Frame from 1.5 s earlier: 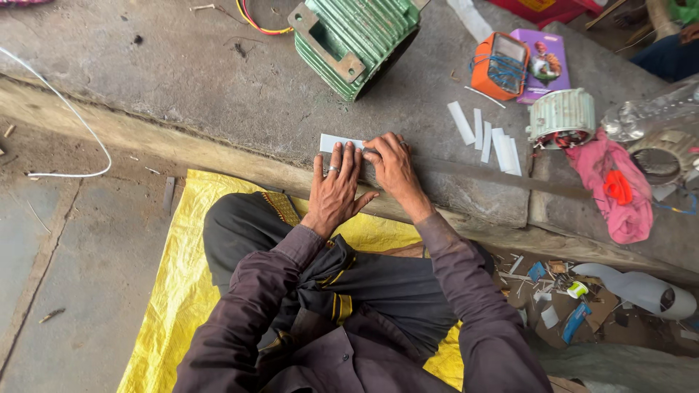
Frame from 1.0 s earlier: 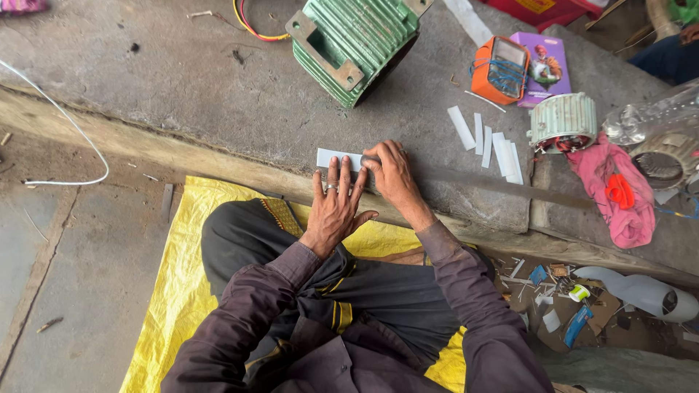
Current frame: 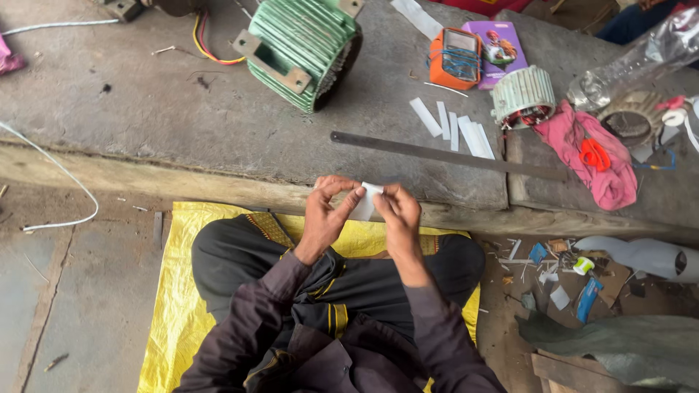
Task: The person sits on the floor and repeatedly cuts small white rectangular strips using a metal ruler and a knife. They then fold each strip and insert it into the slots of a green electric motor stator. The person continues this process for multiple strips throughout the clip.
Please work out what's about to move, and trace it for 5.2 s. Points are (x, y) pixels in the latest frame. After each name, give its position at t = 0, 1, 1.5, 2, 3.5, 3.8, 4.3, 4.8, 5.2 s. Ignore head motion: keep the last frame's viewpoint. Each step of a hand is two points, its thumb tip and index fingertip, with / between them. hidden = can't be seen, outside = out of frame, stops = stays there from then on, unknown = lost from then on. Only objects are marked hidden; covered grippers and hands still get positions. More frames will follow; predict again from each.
white rectangular insulation strip: (366, 201) (385, 149) (400, 141) (392, 163) (378, 202) (388, 211) (370, 209) (363, 191) (358, 189)
left hand: (361, 194)/(361, 190) (312, 141)/(316, 137) (318, 135)/(319, 132) (316, 134)/(318, 131) (379, 208)/(377, 181) (373, 216)/(381, 206) (360, 212)/(366, 198) (350, 197)/(354, 182) (347, 195)/(351, 182)
right hand: (377, 195)/(377, 192) (388, 146)/(389, 143) (405, 136)/(407, 130) (388, 156)/(392, 153) (386, 202)/(383, 188) (367, 242)/(376, 197) (363, 218)/(366, 195) (358, 196)/(364, 184) (355, 196)/(359, 180)

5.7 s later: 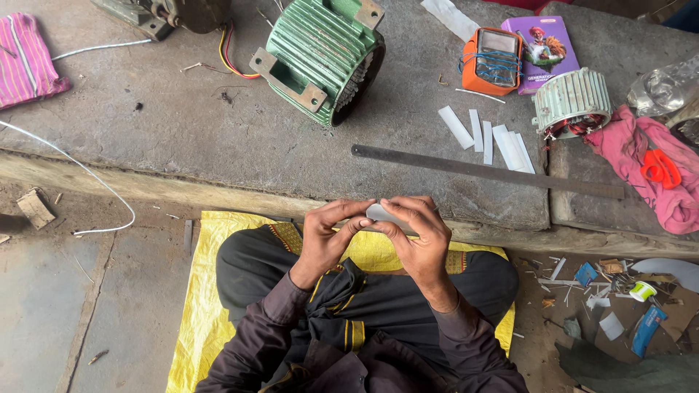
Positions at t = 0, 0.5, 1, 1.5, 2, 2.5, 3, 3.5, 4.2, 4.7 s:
white rectangular insulation strip: (384, 215) (382, 219) (380, 218) (379, 142) (371, 97) (372, 99) stops
left hand: (370, 222)/(373, 201) (372, 232)/(375, 210) (372, 225)/(370, 212) (326, 153)/(326, 149) (281, 130)/(285, 122) (284, 131)/(287, 123) (286, 131)/(290, 124) stops
right hand: (374, 225)/(384, 201) (378, 236)/(383, 211) (374, 233)/(380, 212) (376, 151)/(380, 141) (366, 97)/(366, 93) (365, 95)/(367, 91) (366, 101)/(372, 81) (374, 96)/(376, 88) stops

